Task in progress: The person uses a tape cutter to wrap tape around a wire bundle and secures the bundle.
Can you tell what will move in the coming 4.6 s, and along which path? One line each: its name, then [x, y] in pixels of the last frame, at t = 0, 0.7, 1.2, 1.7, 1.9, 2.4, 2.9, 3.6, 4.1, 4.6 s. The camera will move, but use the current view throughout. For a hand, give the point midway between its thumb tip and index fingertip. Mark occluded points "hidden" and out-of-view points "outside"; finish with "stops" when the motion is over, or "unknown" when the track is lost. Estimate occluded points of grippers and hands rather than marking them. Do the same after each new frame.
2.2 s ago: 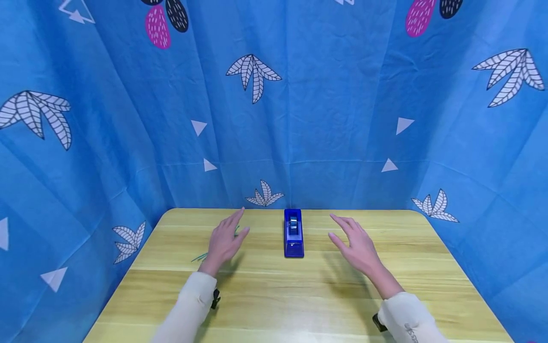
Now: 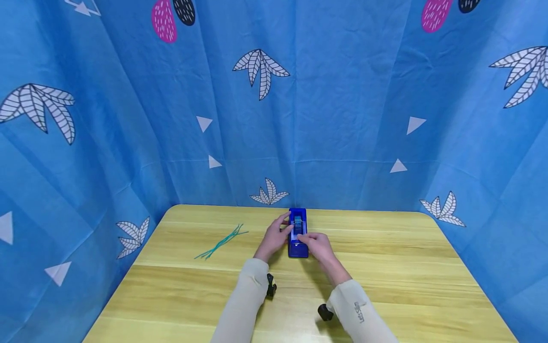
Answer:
right hand: [300, 236] [299, 236] [298, 236] [301, 229] [302, 230] [302, 233] [302, 235] [301, 243] [301, 248] [301, 256]

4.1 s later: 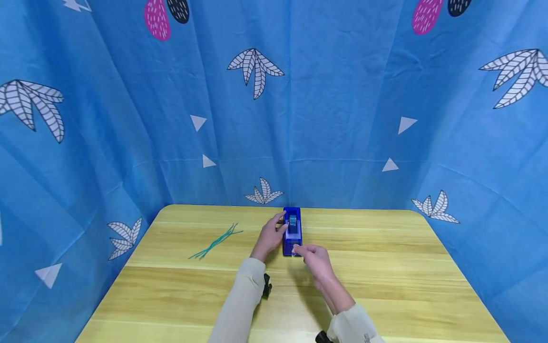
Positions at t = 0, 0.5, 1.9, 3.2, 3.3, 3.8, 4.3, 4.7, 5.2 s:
clear tape strip: [293, 240] [293, 242] [295, 253] [293, 268] [294, 269] [294, 275] [293, 279] stops
right hand: [296, 247] [296, 255] [296, 273] [295, 304] [296, 306] [297, 314] [295, 322] [295, 326] [296, 327]

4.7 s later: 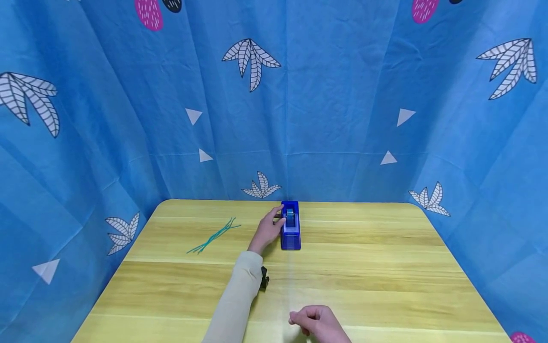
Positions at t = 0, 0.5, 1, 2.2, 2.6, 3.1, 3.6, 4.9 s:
clear tape strip: [291, 273] [292, 275] [293, 277] [293, 283] stops
left hand: [285, 210] [285, 210] [286, 210] [286, 210] [285, 210] [282, 213] [246, 216] [208, 242]
right hand: [294, 317] [295, 318] [297, 323] [297, 333] stops

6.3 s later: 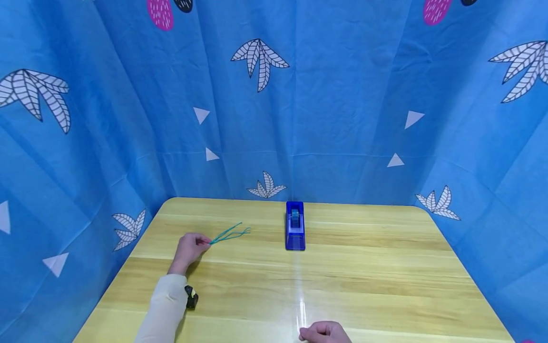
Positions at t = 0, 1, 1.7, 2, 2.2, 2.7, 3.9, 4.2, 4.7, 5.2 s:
green wire bundle: [219, 239] [220, 241] [222, 240] [222, 242] [222, 243] [224, 245] [238, 253] [248, 261] [275, 277] [299, 294]
left hand: [212, 244] [214, 245] [215, 246] [215, 247] [214, 246] [215, 246] [228, 255] [237, 262] [262, 278] [283, 294]

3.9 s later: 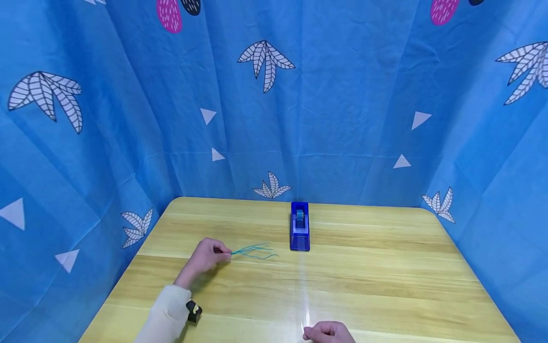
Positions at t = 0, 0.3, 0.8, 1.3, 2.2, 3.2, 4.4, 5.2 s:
green wire bundle: [243, 252] [253, 260] [280, 277] [304, 294] [318, 317] stops
left hand: [233, 254] [242, 261] [266, 278] [287, 293] [299, 316] [300, 321] [299, 322] [301, 317]
right hand: [305, 335] [305, 332] [306, 330] [305, 328] [301, 327] [301, 328] [301, 328] [302, 323]

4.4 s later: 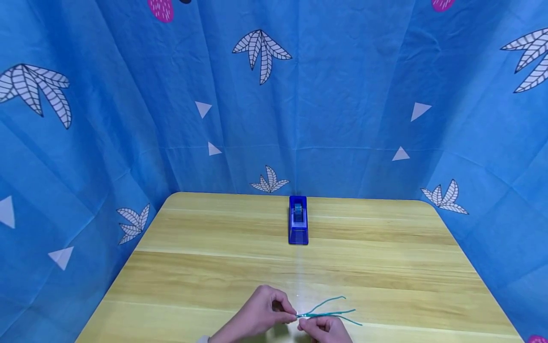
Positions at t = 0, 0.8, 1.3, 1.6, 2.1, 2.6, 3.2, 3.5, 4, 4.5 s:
right hand: [300, 322] [301, 317] [300, 316] [299, 315] [300, 316] [301, 316] [302, 311] [302, 308] stops

